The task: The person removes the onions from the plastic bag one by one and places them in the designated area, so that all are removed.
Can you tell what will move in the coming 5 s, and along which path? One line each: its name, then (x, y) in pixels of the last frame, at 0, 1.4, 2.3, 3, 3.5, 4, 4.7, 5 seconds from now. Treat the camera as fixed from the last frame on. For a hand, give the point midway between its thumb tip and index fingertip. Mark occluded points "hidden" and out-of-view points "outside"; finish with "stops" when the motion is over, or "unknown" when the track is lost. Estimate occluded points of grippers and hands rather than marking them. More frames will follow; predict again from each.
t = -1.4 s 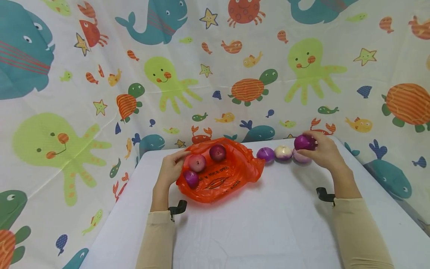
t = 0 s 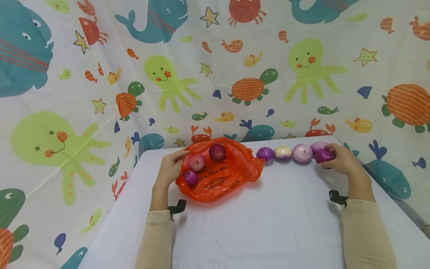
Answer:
dark purple onion: (325, 156) (328, 163) stops
right hand: (320, 157) (325, 162) (297, 137) (257, 145) (227, 153) (206, 160) (191, 169) (188, 172)

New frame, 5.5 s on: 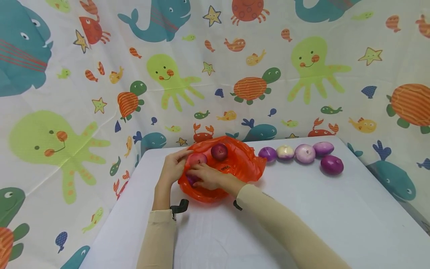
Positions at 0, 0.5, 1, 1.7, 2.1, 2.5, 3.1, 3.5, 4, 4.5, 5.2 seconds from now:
dark purple onion: (193, 179) (194, 179) (196, 180) (206, 171) (213, 165) (223, 160) (239, 154) (252, 147) (266, 144) (281, 146) (296, 149)
right hand: (184, 180) (185, 182) (189, 182) (197, 173) (205, 169) (216, 161) (233, 155) (246, 147) (259, 145) (275, 147) (290, 148)

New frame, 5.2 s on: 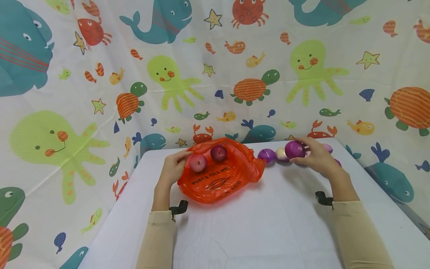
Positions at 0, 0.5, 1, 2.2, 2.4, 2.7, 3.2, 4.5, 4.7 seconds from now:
dark purple onion: (295, 150) (301, 152) (307, 158) (307, 167) (308, 168) stops
right hand: (290, 150) (295, 151) (301, 158) (302, 167) (303, 168) (305, 169) (303, 164) (266, 147) (262, 148)

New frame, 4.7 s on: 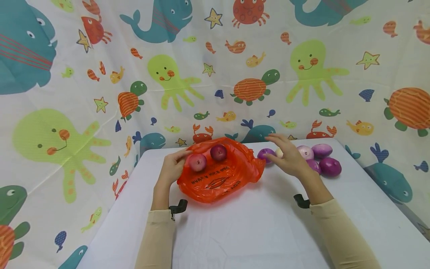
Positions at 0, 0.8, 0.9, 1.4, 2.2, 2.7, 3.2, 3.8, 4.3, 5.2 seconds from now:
pale lilac onion: (198, 162) (198, 162) (198, 162) (198, 162) (198, 162) (198, 162) (196, 164) (195, 170) (198, 173) (210, 164)
right hand: (262, 147) (247, 150) (245, 151) (225, 158) (203, 166) (199, 165) (192, 167) (191, 171) (192, 172) (204, 165)

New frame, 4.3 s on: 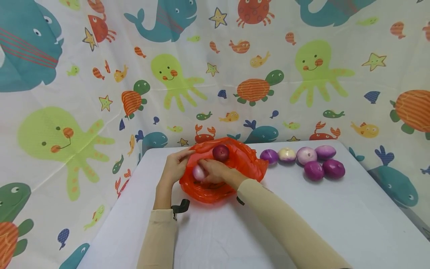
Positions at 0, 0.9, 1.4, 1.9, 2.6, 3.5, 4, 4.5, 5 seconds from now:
pale lilac onion: (200, 173) (213, 164) (221, 162) (228, 159) (235, 154) (253, 150) (261, 149) (271, 149) (280, 149)
right hand: (194, 171) (206, 165) (214, 164) (222, 161) (229, 156) (247, 150) (255, 149) (265, 148) (274, 148)

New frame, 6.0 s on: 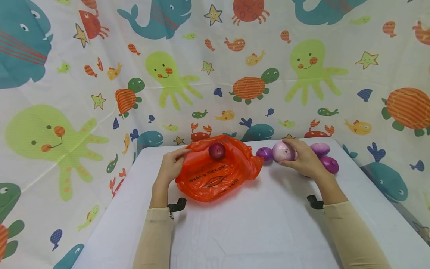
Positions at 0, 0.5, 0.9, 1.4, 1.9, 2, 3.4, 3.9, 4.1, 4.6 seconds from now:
pale lilac onion: (283, 152) (285, 156) (287, 161) (288, 166) stops
right hand: (278, 152) (281, 156) (283, 162) (283, 166) (283, 168) (283, 168) (273, 159) (253, 156) (247, 156) (223, 161)

